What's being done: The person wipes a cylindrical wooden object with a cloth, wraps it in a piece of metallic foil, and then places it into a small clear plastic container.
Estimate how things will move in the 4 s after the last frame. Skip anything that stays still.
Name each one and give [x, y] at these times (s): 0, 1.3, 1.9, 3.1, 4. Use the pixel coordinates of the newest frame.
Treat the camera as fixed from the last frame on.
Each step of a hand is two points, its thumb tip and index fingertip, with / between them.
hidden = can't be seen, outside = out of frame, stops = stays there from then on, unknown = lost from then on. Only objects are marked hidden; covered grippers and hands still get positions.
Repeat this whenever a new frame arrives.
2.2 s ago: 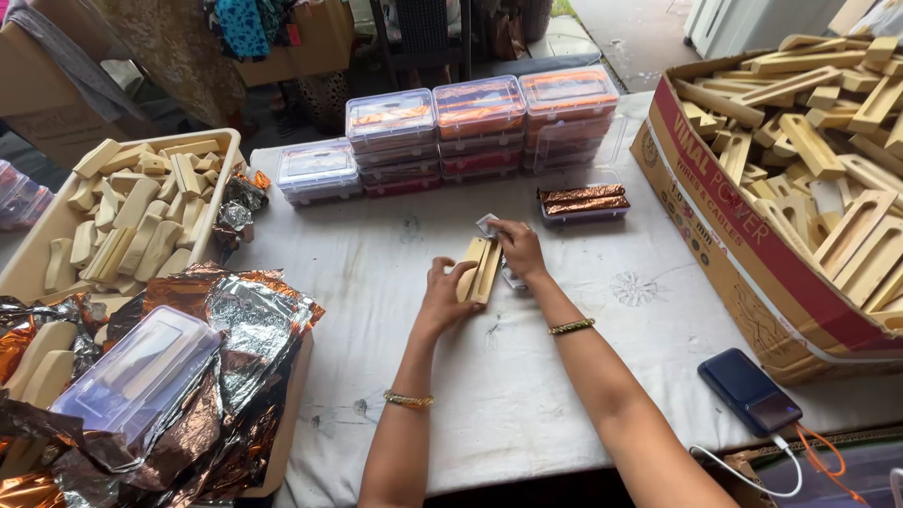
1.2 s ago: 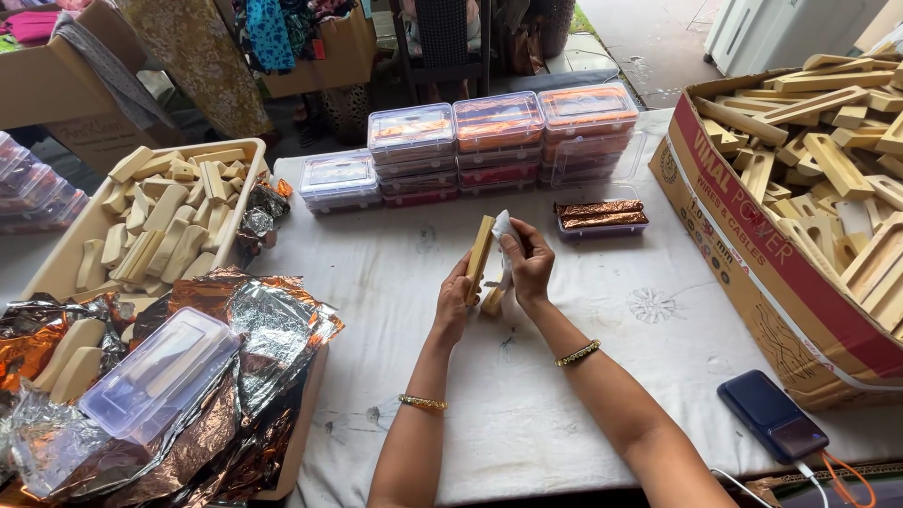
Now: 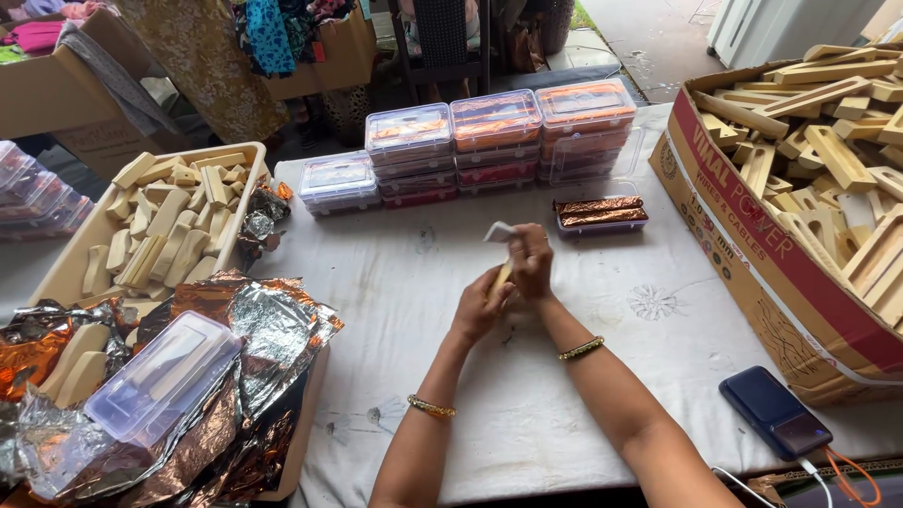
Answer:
grooved wooden block: [502, 278] [441, 276] [406, 262] [467, 263] [435, 288]
white cloth: [502, 237] [472, 275] [425, 284] [487, 311] [534, 295]
left hand: [510, 283]/[506, 267] [406, 260]/[404, 253] [408, 265]/[399, 249] [463, 265]/[463, 246] [438, 271]/[407, 257]
right hand: [506, 240]/[505, 237] [470, 272]/[462, 262] [437, 299]/[427, 275] [478, 260]/[479, 251] [520, 281]/[495, 268]

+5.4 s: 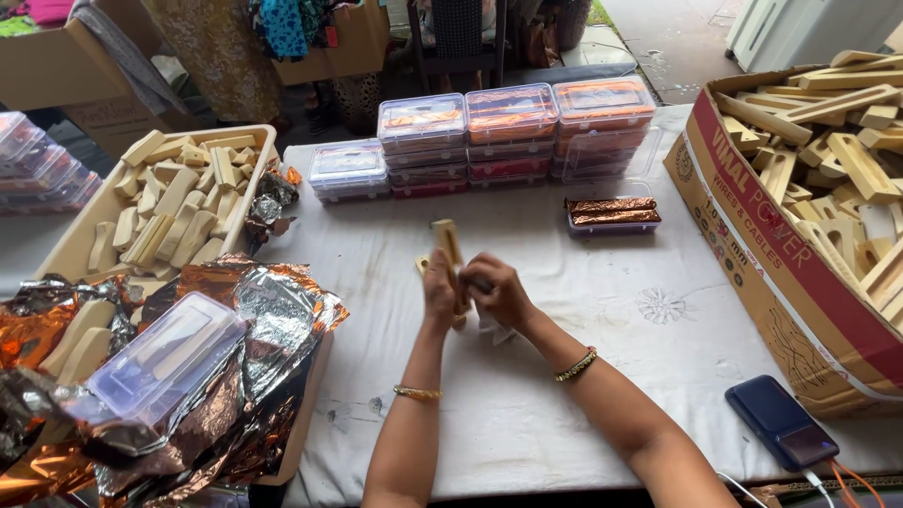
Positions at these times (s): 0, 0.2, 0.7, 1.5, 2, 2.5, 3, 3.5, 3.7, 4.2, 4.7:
grooved wooden block: [450, 258] [505, 290] [427, 252] [440, 252] [491, 282] [492, 274] [388, 273] [428, 271] [436, 266] [498, 266] [502, 271]
white cloth: [490, 313] [513, 243] [444, 262] [459, 251] [491, 254] [505, 265] [425, 309] [436, 321] [447, 314] [492, 273] [525, 264]
left hand: [440, 252]/[458, 243] [505, 271]/[516, 254] [427, 257]/[415, 233] [442, 259]/[443, 241] [495, 276]/[496, 241] [512, 290]/[496, 239] [366, 270]/[354, 264] [410, 266]/[440, 273] [418, 262]/[437, 258] [492, 269]/[501, 252] [509, 294]/[501, 259]
right hand: [467, 289]/[461, 279] [504, 242]/[502, 229] [452, 280]/[445, 246] [463, 270]/[456, 247] [492, 255]/[487, 229] [522, 231]/[499, 228] [437, 303]/[416, 275] [442, 292]/[431, 292] [452, 273]/[442, 281] [497, 236]/[490, 226] [525, 223]/[505, 220]

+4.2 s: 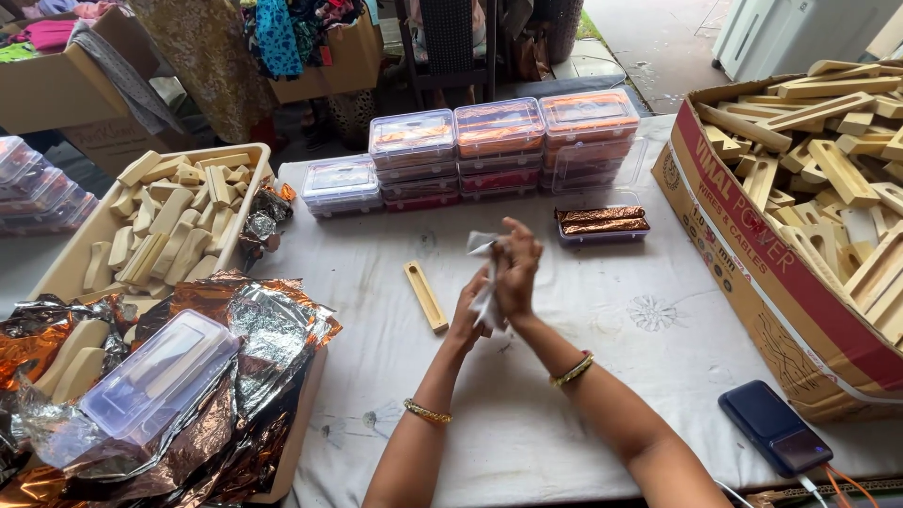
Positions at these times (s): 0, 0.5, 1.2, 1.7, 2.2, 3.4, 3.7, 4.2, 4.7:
grooved wooden block: [494, 275] [497, 280] [427, 266] [492, 263] [450, 262] [467, 268] [475, 267] [423, 272] [456, 263]
white cloth: [488, 282] [521, 273] [462, 323] [503, 289] [477, 325] [488, 292] [489, 308] [478, 336] [487, 324]
left hand: [489, 279]/[498, 262] [505, 303]/[498, 269] [419, 272]/[411, 252] [495, 278]/[486, 247] [441, 268]/[442, 253] [481, 279]/[477, 263] [472, 273]/[474, 249] [411, 268]/[417, 254] [454, 270]/[461, 252]
right hand: [494, 245]/[486, 236] [520, 232]/[501, 230] [456, 284]/[451, 270] [513, 242]/[506, 220] [473, 270]/[454, 260] [491, 265]/[481, 240] [492, 263]/[484, 250] [453, 308]/[445, 296] [477, 279]/[471, 272]

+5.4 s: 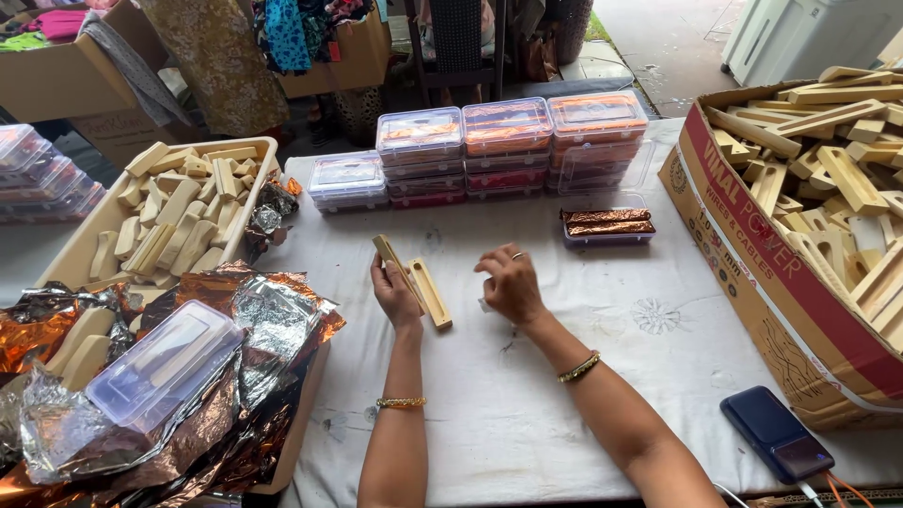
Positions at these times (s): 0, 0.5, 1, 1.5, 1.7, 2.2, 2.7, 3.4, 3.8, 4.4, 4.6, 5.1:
grooved wooden block: [430, 294] [454, 282] [479, 261] [442, 264] [444, 263] [439, 272] [433, 274] [433, 274] [433, 276] [434, 279] [441, 263] [522, 220]
grooved wooden block: [397, 268] [431, 281] [448, 274] [436, 269] [436, 270] [435, 281] [431, 283] [430, 283] [430, 285] [431, 286] [437, 272] [511, 224]
white cloth: [494, 298] [515, 290] [515, 290] [515, 290] [515, 290] [515, 290] [515, 290] [515, 290] [515, 290] [515, 290] [515, 290] [514, 303]
left hand: [389, 262]/[384, 249] [420, 265]/[424, 258] [440, 261]/[448, 253] [440, 271]/[447, 261] [433, 266]/[441, 258] [412, 262]/[394, 250] [404, 259]/[398, 249] [394, 260]/[396, 251] [408, 264]/[398, 256] [420, 267]/[410, 261] [401, 264]/[406, 251] [512, 312]/[521, 295]
right hand: [496, 276]/[483, 273] [459, 296]/[468, 252] [482, 266]/[491, 235] [449, 283]/[447, 257] [453, 281]/[448, 256] [456, 306]/[443, 257] [454, 301]/[445, 264] [451, 302]/[440, 266] [450, 305]/[445, 269] [447, 302]/[452, 272] [448, 292]/[455, 265] [516, 238]/[526, 222]

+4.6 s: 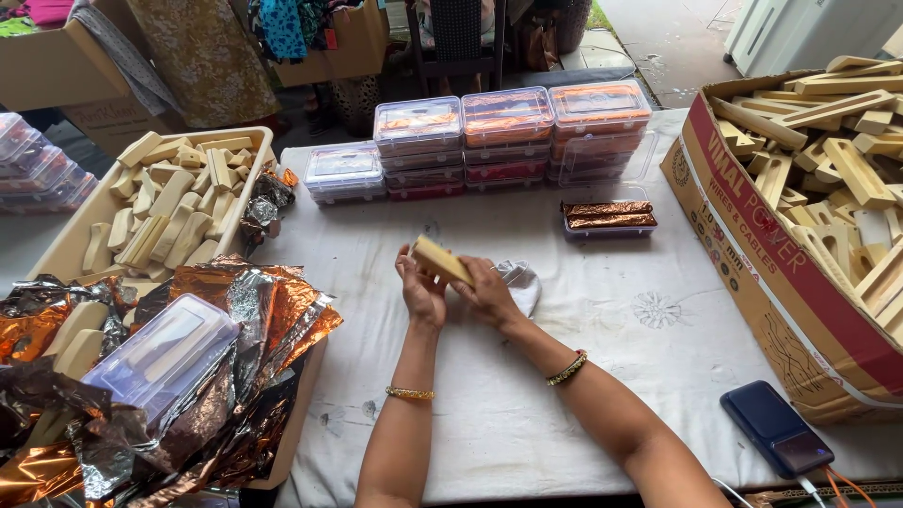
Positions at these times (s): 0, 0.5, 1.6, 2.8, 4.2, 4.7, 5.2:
grooved wooden block: [443, 258] [526, 214] [487, 272] [487, 272] [487, 272] [487, 272] [534, 225]
grooved wooden block: [439, 267] [514, 218] [485, 279] [485, 279] [485, 279] [485, 279] [532, 232]
white cloth: [519, 286] [520, 299] [399, 301] [383, 307] [403, 300] stops
copper and silver foil sheet: [257, 310] [257, 310] [257, 310] [252, 336] [413, 234] [460, 261] [480, 282]
left hand: [403, 258]/[407, 245] [515, 307]/[525, 290] [383, 283]/[387, 271] [354, 286]/[308, 267] [344, 277]/[359, 245] [438, 285]/[434, 279] [475, 334]/[487, 327]
right hand: [450, 287]/[457, 260] [520, 232]/[530, 215] [440, 282]/[434, 266] [283, 328]/[273, 304] [504, 251]/[493, 234] [514, 260]/[513, 244] [568, 243]/[564, 220]

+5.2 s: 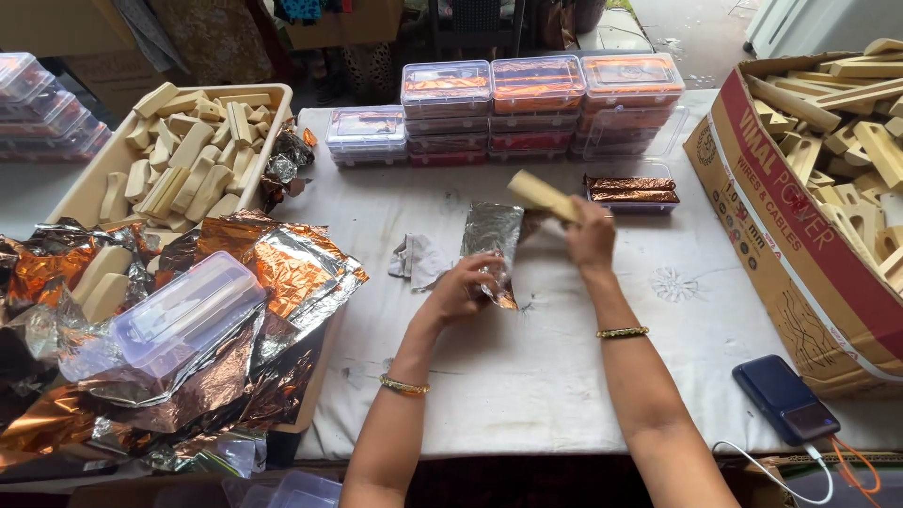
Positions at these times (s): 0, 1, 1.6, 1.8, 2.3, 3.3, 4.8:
grooved wooden block: [546, 195] [508, 258] [506, 269] [505, 268] hidden hidden hidden
grooved wooden block: [543, 202] [508, 268] [506, 280] [504, 280] hidden hidden hidden
copper and silver foil sheet: [491, 248] [500, 263] [497, 266] [493, 252] stops
left hand: [482, 302]/[494, 295] [478, 301]/[481, 294] [472, 312]/[475, 289] [473, 300]/[475, 282] [467, 275]/[458, 271] [465, 268]/[457, 264] [467, 283]/[458, 269]
right hand: [576, 218]/[574, 194] [543, 271]/[527, 249] [532, 286]/[514, 262] [523, 289]/[513, 261] [527, 273]/[528, 265] [530, 261]/[544, 259] [531, 285]/[532, 268]

